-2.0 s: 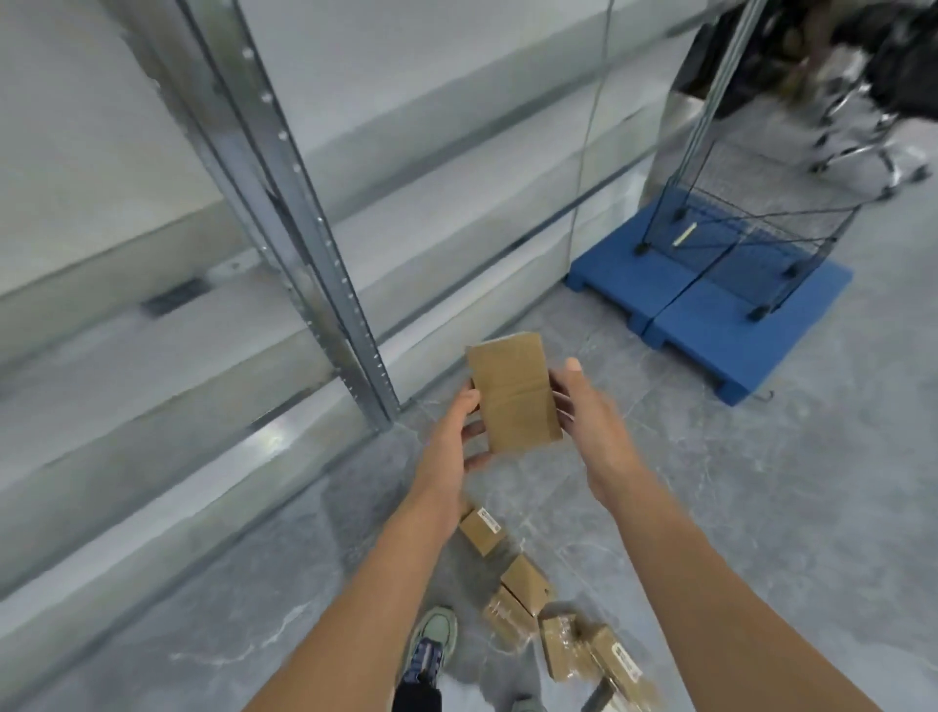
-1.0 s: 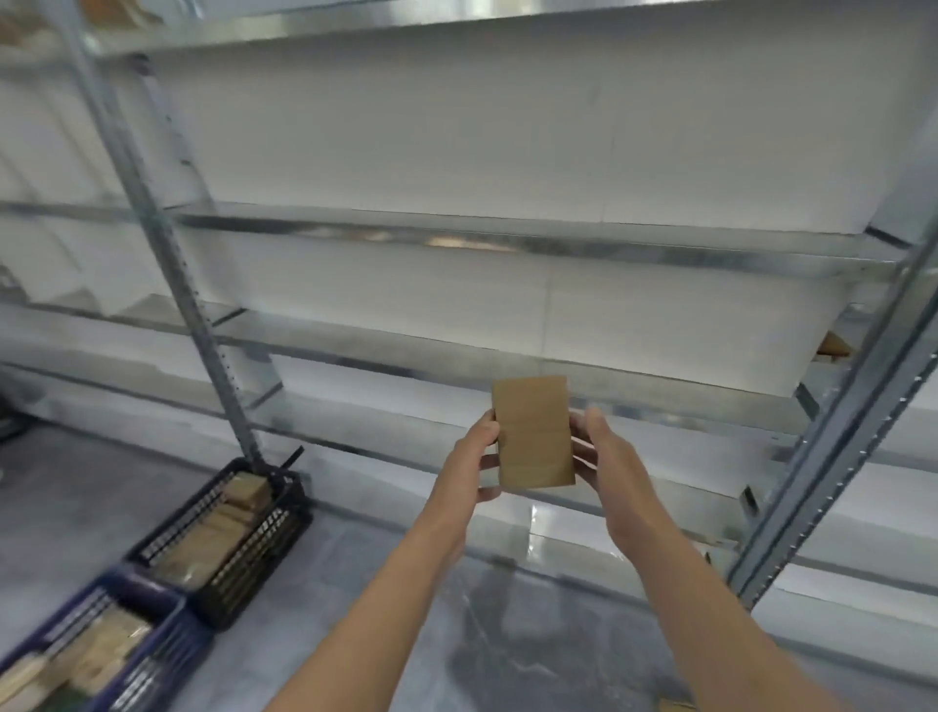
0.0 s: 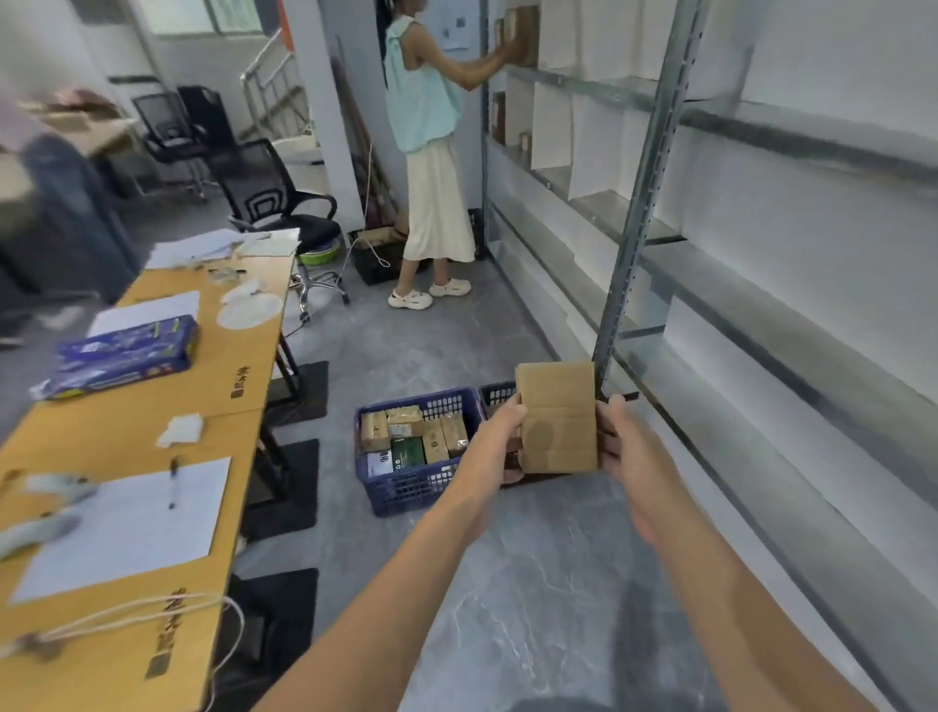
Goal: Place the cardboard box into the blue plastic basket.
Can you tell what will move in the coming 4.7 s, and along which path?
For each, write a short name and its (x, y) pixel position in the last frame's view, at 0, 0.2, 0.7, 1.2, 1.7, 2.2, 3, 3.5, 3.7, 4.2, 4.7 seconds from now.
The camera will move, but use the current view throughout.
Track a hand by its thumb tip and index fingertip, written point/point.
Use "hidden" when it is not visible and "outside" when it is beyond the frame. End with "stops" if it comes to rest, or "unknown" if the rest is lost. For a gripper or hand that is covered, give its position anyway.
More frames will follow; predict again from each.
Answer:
plain brown cardboard box: (557, 417) (499, 401) (382, 376) (374, 382) (377, 411) (371, 439) stops
left hand: (522, 405)/(540, 397) (468, 393)/(482, 386) (365, 372)/(377, 376) (363, 381)/(370, 391) (373, 411)/(379, 417) (373, 436)/(373, 444) (374, 438)/(374, 442) (376, 407)/(373, 417) (378, 375)/(380, 377) (393, 267)/(396, 272) (417, 194)/(424, 198)
right hand: (613, 401)/(573, 407) (547, 386)/(516, 397) (414, 365)/(394, 375) (397, 382)/(386, 387) (393, 412)/(385, 419) (385, 438)/(378, 445) (386, 439)/(376, 447) (400, 407)/(398, 421) (405, 369)/(403, 384) (441, 259)/(436, 271) (463, 195)/(461, 205)

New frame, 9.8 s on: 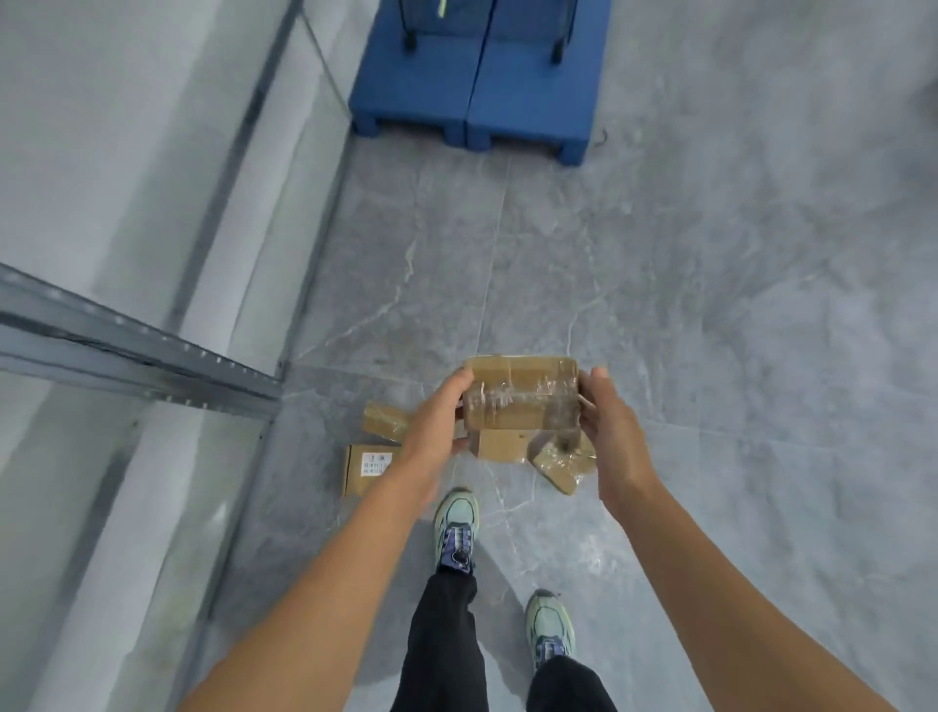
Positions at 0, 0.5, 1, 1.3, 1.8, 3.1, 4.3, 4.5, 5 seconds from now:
cardboard box wrapped in shiny tape: (520, 393) (457, 241) hidden hidden hidden hidden hidden outside outside
right hand: (593, 366)/(551, 379) outside/(607, 126) unknown

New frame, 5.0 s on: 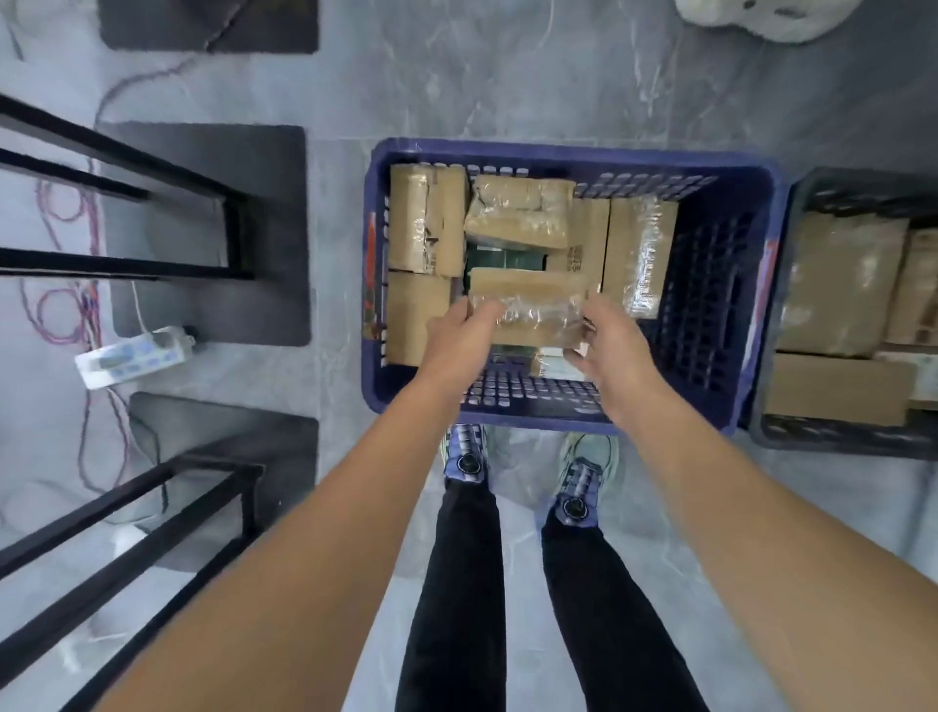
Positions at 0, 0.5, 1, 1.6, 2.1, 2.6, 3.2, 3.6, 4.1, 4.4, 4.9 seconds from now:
cardboard box wrapped in shiny tape: (528, 307) (511, 268) (507, 267) (515, 281) (515, 281) (515, 281) hidden hidden hidden hidden hidden
left hand: (513, 299)/(482, 297) (499, 278)/(463, 281) (489, 283)/(469, 290) (478, 271)/(479, 268) unknown
right hand: (574, 316)/(567, 315) (550, 287)/(543, 275) (543, 278)/(543, 262) (620, 279)/(623, 250) unknown

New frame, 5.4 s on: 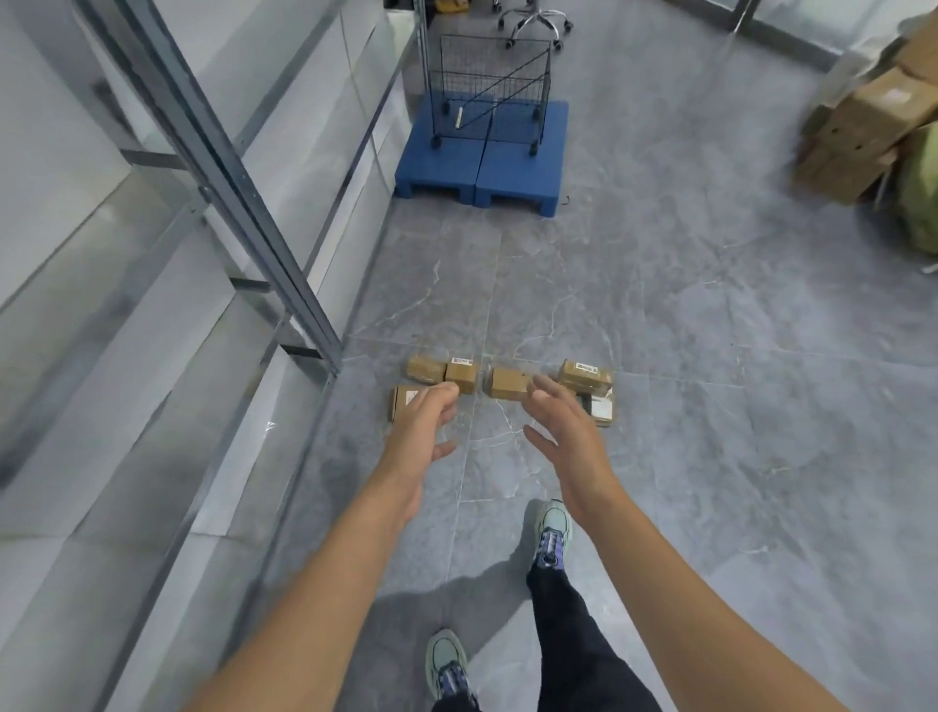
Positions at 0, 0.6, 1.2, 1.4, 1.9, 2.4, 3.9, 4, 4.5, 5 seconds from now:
cardboard box with a dark corner spot: (509, 383) (509, 383) (509, 383) (509, 383) (510, 382) (512, 364) outside outside (259, 82) outside
left hand: (451, 385)/(460, 381) (515, 310)/(516, 312) (495, 330)/(497, 338) (499, 344)/(497, 354) (505, 361)/(496, 370) (500, 342)/(497, 350) outside outside (253, 27)/(175, 32) outside
right hand: (529, 392)/(528, 373) (580, 297)/(572, 305) (541, 331)/(536, 334) (537, 341)/(530, 346) (530, 353)/(525, 370) (533, 342)/(523, 348) outside outside outside/(279, 13) outside

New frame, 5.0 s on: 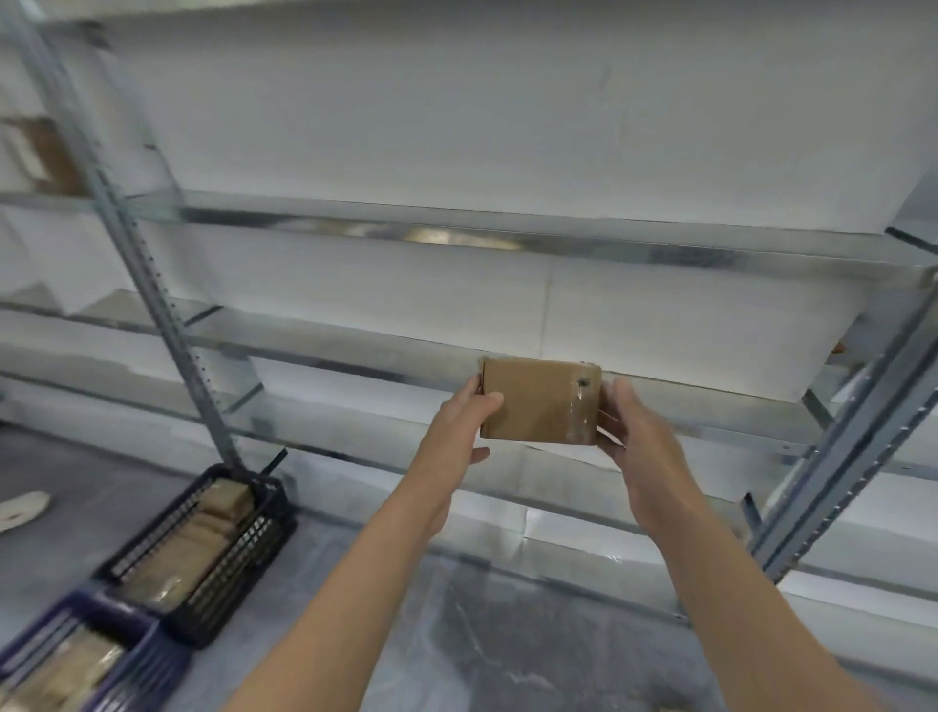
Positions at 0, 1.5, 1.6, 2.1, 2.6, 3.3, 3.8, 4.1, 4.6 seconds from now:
cardboard box with a dark corner spot: (539, 401) (7, 579) outside outside outside outside outside stops
left hand: (500, 391)/(503, 368) outside outside outside outside outside outside outside outside
right hand: (615, 384)/(573, 400) (66, 510)/(44, 530) (22, 534)/outside outside outside outside/(19, 707) outside outside outside

